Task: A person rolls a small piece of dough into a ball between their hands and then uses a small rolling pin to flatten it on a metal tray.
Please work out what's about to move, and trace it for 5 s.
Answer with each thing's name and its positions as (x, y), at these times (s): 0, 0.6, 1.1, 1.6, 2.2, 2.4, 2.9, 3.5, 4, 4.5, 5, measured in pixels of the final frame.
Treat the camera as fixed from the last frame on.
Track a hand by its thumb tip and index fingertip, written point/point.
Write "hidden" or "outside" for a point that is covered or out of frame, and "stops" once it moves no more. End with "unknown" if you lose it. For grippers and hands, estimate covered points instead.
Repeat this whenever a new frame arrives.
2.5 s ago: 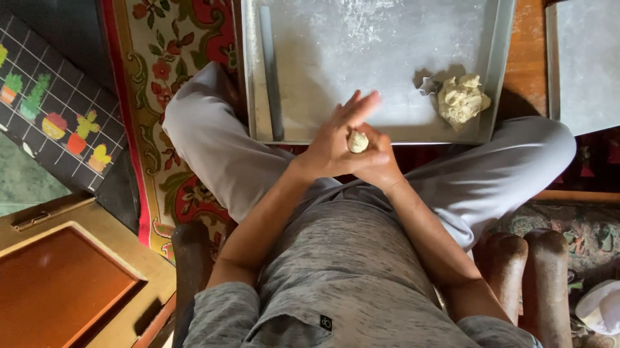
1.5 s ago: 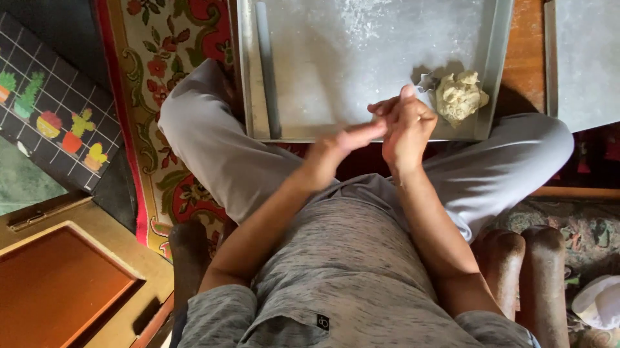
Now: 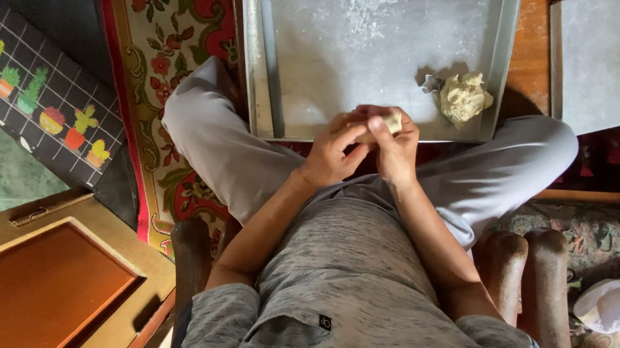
small smooth piece of dough: (389, 124) (373, 135) (373, 129) (373, 143) (374, 143) (372, 143) (370, 147) (384, 132) (359, 134) (367, 145) (364, 147)
left hand: (369, 139)/(375, 123) (369, 151)/(366, 122) (373, 140)/(364, 116) (376, 142)/(373, 137) (377, 140)/(384, 128) (372, 137)/(379, 133) (373, 138)/(380, 141) (366, 131)/(365, 109) (369, 136)/(363, 128) (370, 154)/(374, 127) (369, 151)/(372, 148)
right hand: (372, 115)/(377, 113) (369, 142)/(368, 119) (372, 145)/(373, 100) (348, 164)/(352, 151) (356, 143)/(360, 145) (356, 135)/(360, 139) (352, 153)/(357, 149) (364, 132)/(370, 138) (351, 147)/(375, 104) (356, 143)/(358, 146) (344, 176)/(349, 156)

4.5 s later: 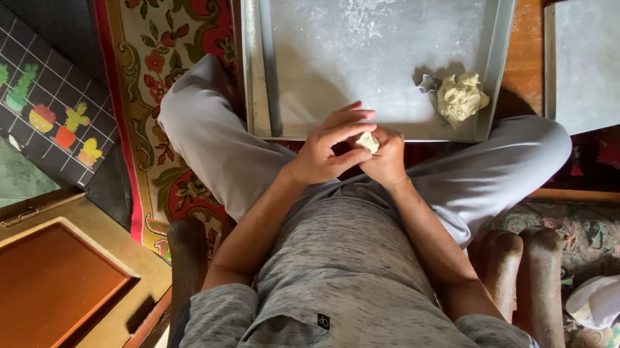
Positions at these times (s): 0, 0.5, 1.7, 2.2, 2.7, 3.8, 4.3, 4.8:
small smooth piece of dough: (367, 143) (365, 145) (361, 145) (382, 132) hidden (322, 141) (327, 145) (330, 132)
left hand: (372, 152)/(375, 125) (370, 149)/(373, 146) (353, 125)/(364, 118) (353, 137)/(362, 121) (364, 120)/(357, 87) (292, 90)/(317, 127) (297, 88)/(309, 124) (319, 92)/(325, 111)
right hand: (356, 142)/(358, 144) (345, 174)/(349, 154) (379, 134)/(347, 140) (385, 105)/(381, 111) (410, 111)/(354, 95) (337, 153)/(335, 135) (331, 152)/(343, 139) (329, 153)/(343, 145)

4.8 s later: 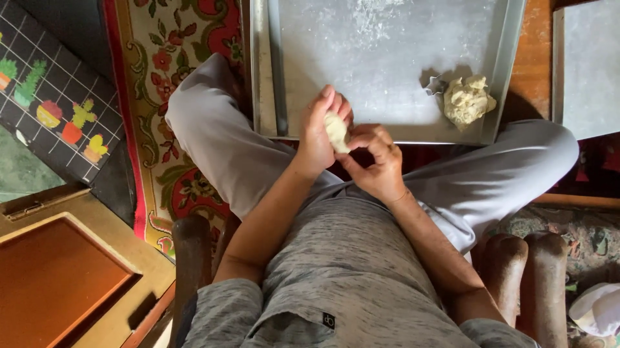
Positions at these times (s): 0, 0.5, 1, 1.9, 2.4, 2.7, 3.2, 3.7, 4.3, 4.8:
small smooth piece of dough: (336, 131) (369, 132) (403, 133) (404, 154) (404, 154) (406, 140) (397, 137) stops
left hand: (326, 91)/(332, 111) (375, 105)/(370, 99) (394, 156)/(383, 113) (386, 162)/(381, 144) (386, 163)/(386, 146) (384, 157)/(388, 147) (383, 157)/(384, 142) (388, 163)/(384, 140) (385, 157)/(387, 150) (381, 150)/(385, 147)
right hand: (334, 152)/(348, 145) (405, 109)/(380, 83) (450, 95)/(415, 122) (436, 116)/(426, 137) (428, 109)/(426, 137) (453, 110)/(417, 122) (438, 111)/(413, 120) (437, 104)/(415, 122) (437, 109)/(412, 127) (465, 109)/(413, 121)

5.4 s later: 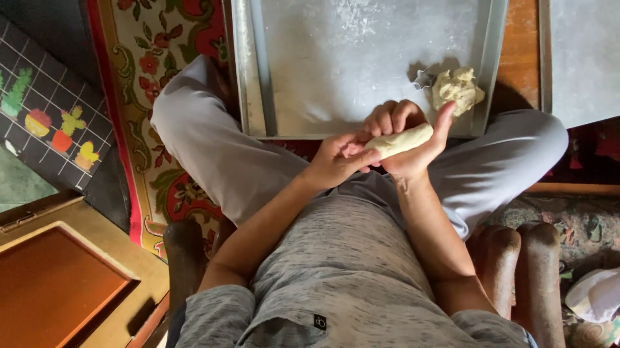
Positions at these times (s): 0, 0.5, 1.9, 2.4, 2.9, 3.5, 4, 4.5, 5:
small smooth piece of dough: (399, 141) (396, 135) (387, 130) (398, 139) (404, 136) (397, 142) (395, 143) (387, 140) (387, 141)
left hand: (378, 153)/(376, 137) (378, 158)/(369, 148) (379, 156)/(369, 134) (380, 163)/(377, 145) (382, 159)/(362, 145) (382, 166)/(367, 149) (374, 163)/(365, 152) (374, 163)/(367, 151) (370, 160)/(364, 150)
right hand: (457, 109)/(403, 131) (453, 108)/(397, 131) (407, 85)/(396, 115) (449, 95)/(412, 128) (456, 107)/(407, 132) (417, 108)/(406, 126) (405, 107)/(405, 129) (444, 88)/(405, 115) (458, 99)/(413, 124)

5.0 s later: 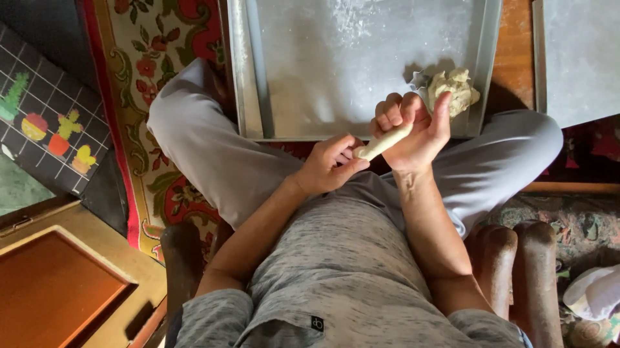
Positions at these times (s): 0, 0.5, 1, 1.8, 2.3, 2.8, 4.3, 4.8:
small smooth piece of dough: (384, 141) (379, 142) (374, 154) (385, 139) (362, 121) (364, 132) (390, 122) (323, 105)
left hand: (367, 160)/(361, 150) (363, 157)/(360, 144) (363, 156)/(370, 149) (369, 153)/(364, 142) (353, 137)/(349, 103) (353, 139)/(355, 123) (380, 146)/(382, 104) (348, 104)/(338, 75)
right hand: (453, 99)/(409, 124) (440, 96)/(402, 126) (428, 102)/(403, 139) (433, 102)/(387, 112) (375, 125)/(366, 117) (364, 138)/(367, 119) (409, 85)/(386, 108) (419, 105)/(383, 73)

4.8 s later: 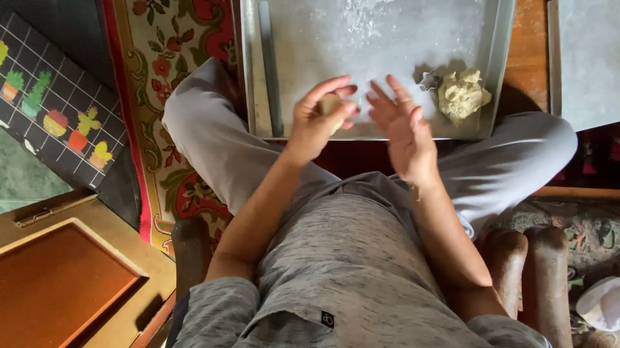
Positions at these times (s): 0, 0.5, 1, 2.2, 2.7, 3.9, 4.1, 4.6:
small smooth piece of dough: (330, 106) hidden hidden (406, 107) hidden (393, 128) (381, 143) (377, 137)
left hand: (354, 106)/(345, 77) (346, 103)/(374, 94) (398, 139)/(393, 94) (373, 146)/(381, 117) (379, 126)/(387, 113) (381, 150)/(377, 107) (384, 158)/(388, 123) (372, 146)/(372, 125)
right hand: (424, 108)/(389, 76) (350, 121)/(359, 100) (431, 95)/(380, 75) (415, 77)/(407, 100) (421, 105)/(371, 81) (419, 92)/(380, 101) (413, 96)/(354, 88) (396, 139)/(372, 117)

